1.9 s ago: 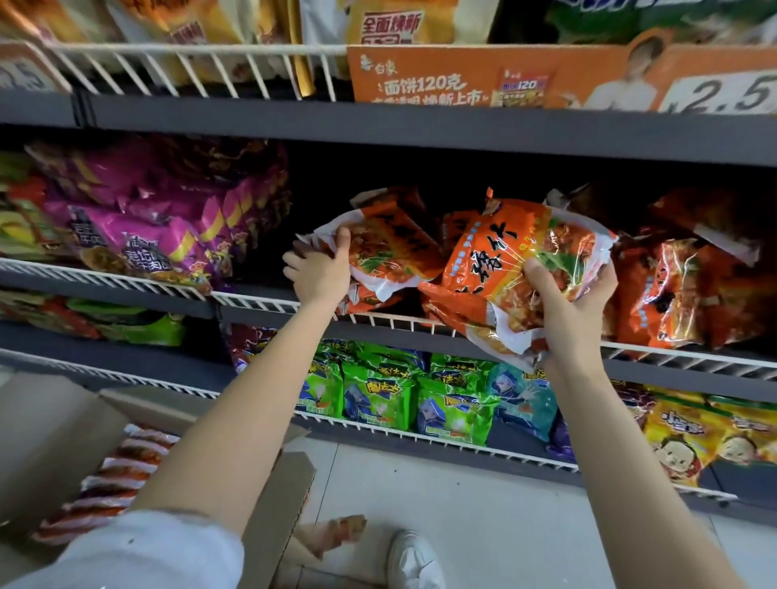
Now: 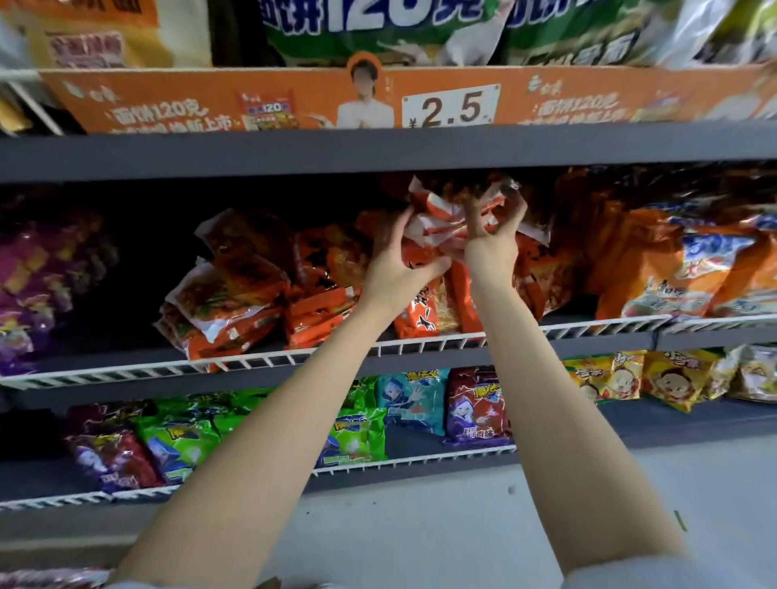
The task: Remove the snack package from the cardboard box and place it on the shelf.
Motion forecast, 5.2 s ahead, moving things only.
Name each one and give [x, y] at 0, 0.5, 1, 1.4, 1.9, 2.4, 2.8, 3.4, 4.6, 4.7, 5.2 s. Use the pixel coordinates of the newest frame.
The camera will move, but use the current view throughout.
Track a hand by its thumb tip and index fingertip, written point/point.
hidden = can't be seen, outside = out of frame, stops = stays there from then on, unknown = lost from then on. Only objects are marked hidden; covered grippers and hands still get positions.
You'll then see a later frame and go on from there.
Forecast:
bunch of orange snack packages: hidden hidden hidden outside outside outside outside outside [573, 244] [569, 252] [565, 247]
left hand: [451, 255]/[412, 205] [418, 277]/[403, 212] [229, 402]/[247, 380] outside outside outside outside outside [553, 280]/[518, 231] [566, 284]/[536, 230] [563, 291]/[549, 242]

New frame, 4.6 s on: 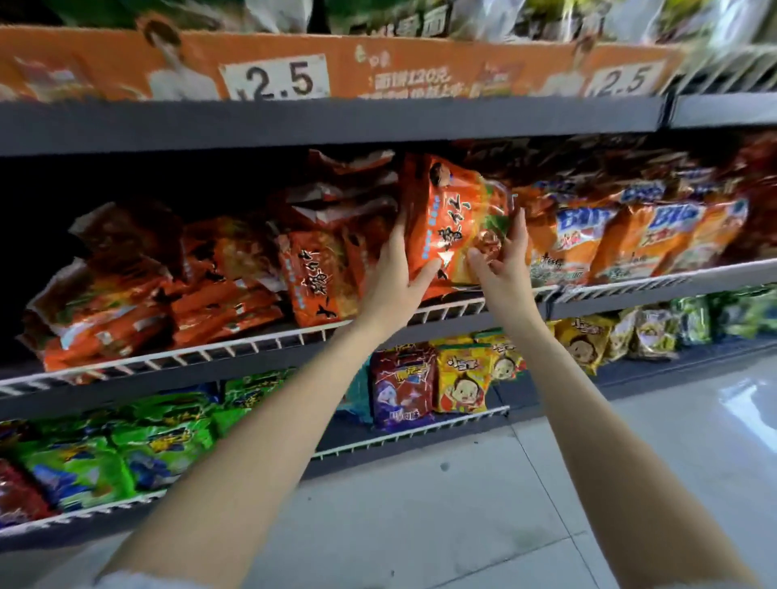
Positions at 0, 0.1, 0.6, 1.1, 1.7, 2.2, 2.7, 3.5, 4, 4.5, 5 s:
bunch of orange snack packages: [455, 222] [454, 230] [455, 227] [451, 250] stops
bunch of orange snack packages: hidden hidden hidden hidden outside outside outside outside outside outside [120, 243]
bunch of orange snack packages: hidden hidden hidden hidden outside outside outside outside outside [214, 467] [280, 276]
left hand: [438, 258]/[405, 212] [453, 261]/[421, 210] [457, 269]/[440, 222] [428, 293]/[420, 254] outside outside outside outside outside outside [138, 282]/[168, 242]
right hand: [468, 247]/[518, 210] [465, 254]/[501, 215] [462, 282]/[463, 253] [468, 302]/[470, 271] outside outside outside outside outside [239, 450]/[291, 385] [294, 274]/[352, 245]

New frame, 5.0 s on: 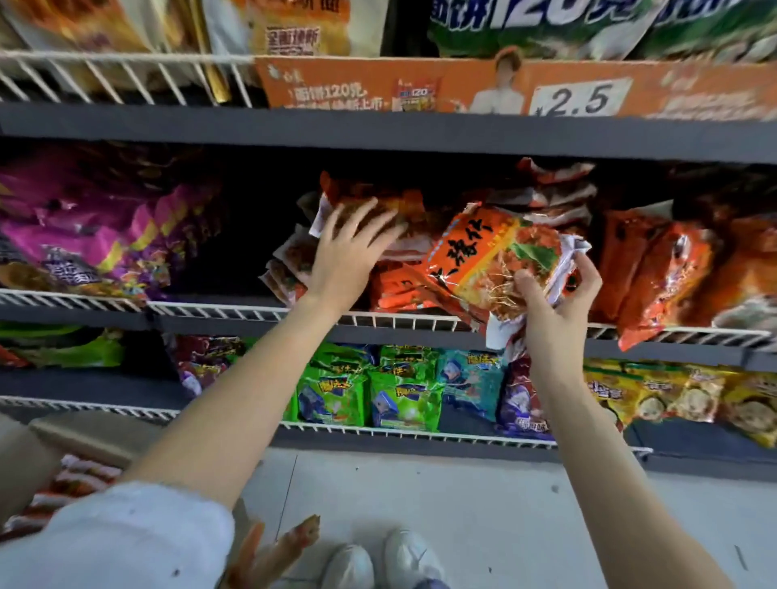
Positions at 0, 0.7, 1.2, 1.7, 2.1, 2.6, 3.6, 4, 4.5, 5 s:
bunch of orange snack packages: [370, 219] [381, 236] stops
bunch of orange snack packages: [500, 267] [453, 201] [441, 196] [432, 179] stops
bunch of orange snack packages: [58, 508] [58, 508] [58, 508] [58, 508] [58, 508] [58, 508] [58, 508] [80, 517] [61, 505] outside
bunch of orange snack packages: [16, 561] [16, 561] [16, 561] [16, 561] [16, 561] [16, 561] [79, 567] [120, 561] [90, 544] [174, 458]
left hand: [366, 251]/[394, 223] [368, 260]/[364, 232] [370, 262]/[363, 229] [347, 273]/[326, 233] [117, 445]/[136, 430] outside outside [62, 545]/[84, 487] [55, 530]/[47, 490] outside
right hand: [520, 268]/[569, 250] [443, 191]/[496, 224] [406, 226]/[417, 198] [396, 253]/[408, 233] [161, 416]/[160, 407] [56, 540]/[59, 509] [93, 584]/[98, 521] [126, 586]/[112, 528] [80, 565]/[83, 502] [139, 474]/[208, 419]

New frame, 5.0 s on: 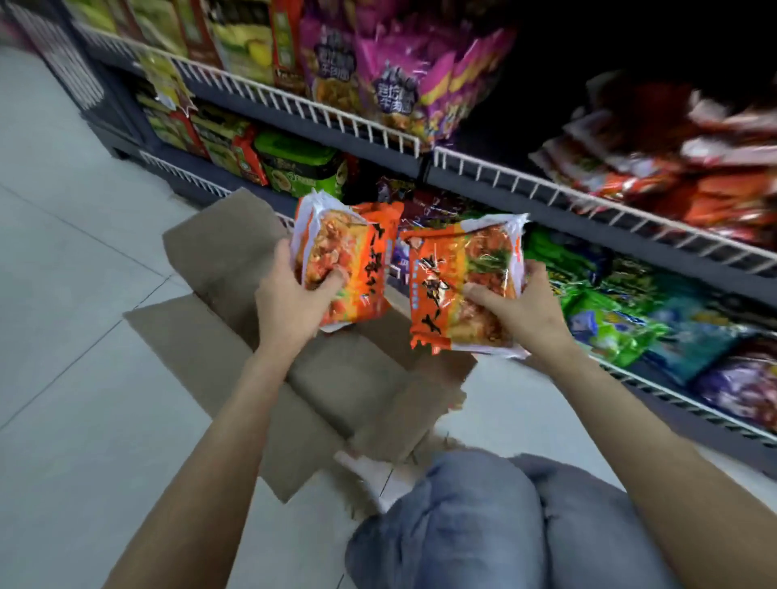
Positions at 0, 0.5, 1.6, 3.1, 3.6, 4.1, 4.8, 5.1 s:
bunch of orange snack packages: [344, 261] [591, 223] outside outside outside outside outside outside
bunch of orange snack packages: [467, 285] [753, 317] outside hidden outside outside outside outside
left hand: [344, 268]/[312, 255] [592, 250]/[561, 196] outside outside outside outside outside outside
right hand: [463, 283]/[505, 264] [773, 320]/outside outside unknown

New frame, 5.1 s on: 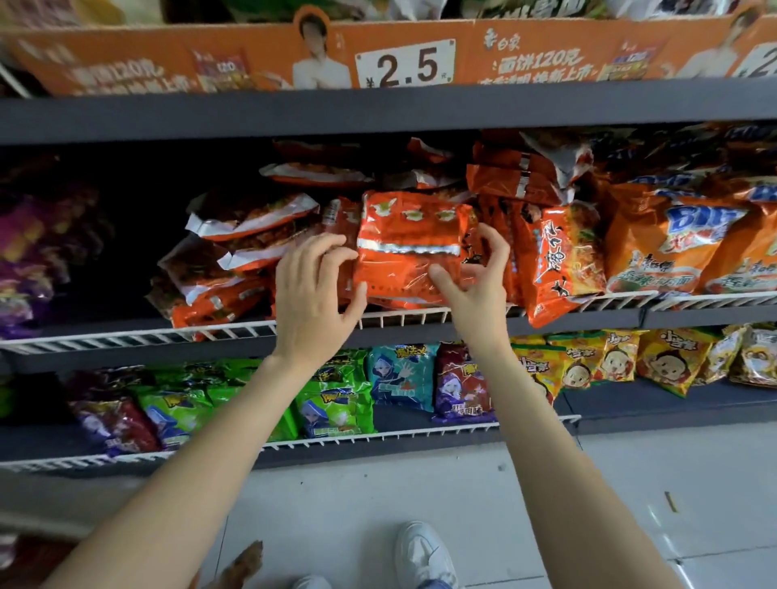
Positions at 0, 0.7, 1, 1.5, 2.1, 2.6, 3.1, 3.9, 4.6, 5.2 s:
bunch of orange snack packages: [413, 247] [363, 258] stops
bunch of orange snack packages: hidden hidden hidden hidden outside outside outside outside [215, 279] [394, 207]
left hand: [365, 276]/[350, 247] [353, 295]/[339, 253] [354, 294]/[343, 250] [353, 300]/[346, 259] [77, 534]/[97, 497] outside outside outside [196, 350]/[149, 295] [382, 285]/[326, 210]
right hand: [432, 265]/[476, 226] [345, 191]/[388, 148] [376, 215]/[378, 183] [384, 232]/[386, 191] [139, 441]/[139, 432] outside outside outside [251, 304]/[282, 255] [404, 259]/[460, 192]

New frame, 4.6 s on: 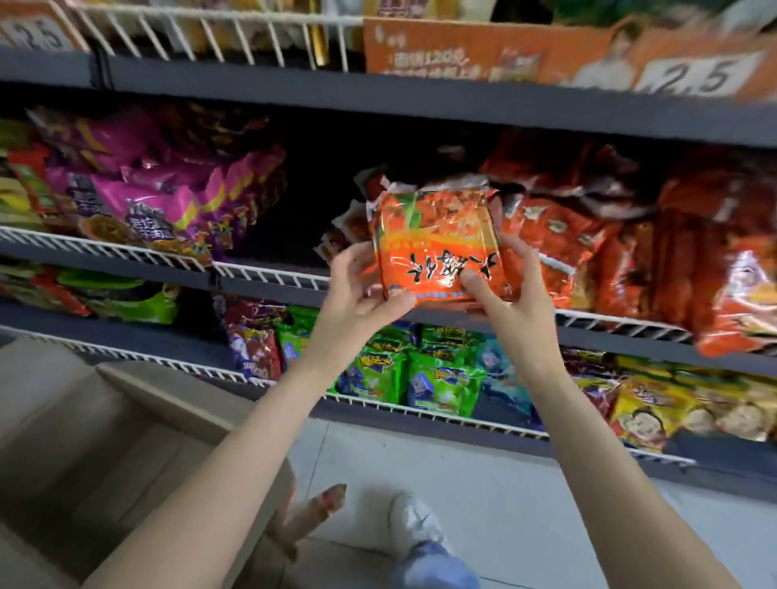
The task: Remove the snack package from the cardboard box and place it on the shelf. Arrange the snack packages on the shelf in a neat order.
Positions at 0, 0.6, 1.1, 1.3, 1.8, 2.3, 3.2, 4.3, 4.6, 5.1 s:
bunch of orange snack packages: [432, 203] [432, 203] [432, 203] [432, 203] [432, 203] [432, 203] [432, 203] [432, 203] [422, 192] [369, 177]
bunch of orange snack packages: [437, 243] [607, 207] [639, 188] [636, 188] [632, 182] [626, 164] hidden hidden hidden hidden
left hand: [418, 300]/[379, 246] [571, 278]/[532, 199] [621, 235]/[589, 178] [601, 223]/[573, 171] [578, 233]/[587, 170] [581, 212]/[589, 140] [289, 306]/[293, 290] [351, 225]/[331, 202] [382, 173]/[376, 169] [327, 158]/[319, 172]
right hand: [463, 271]/[492, 233] [609, 257]/[686, 203] [663, 192]/[683, 167] [652, 204]/[680, 166] [615, 220]/[656, 173] [586, 216]/[602, 168] [362, 286]/[359, 283] [360, 230]/[361, 219] [403, 231]/[413, 189] [402, 237]/[427, 197]

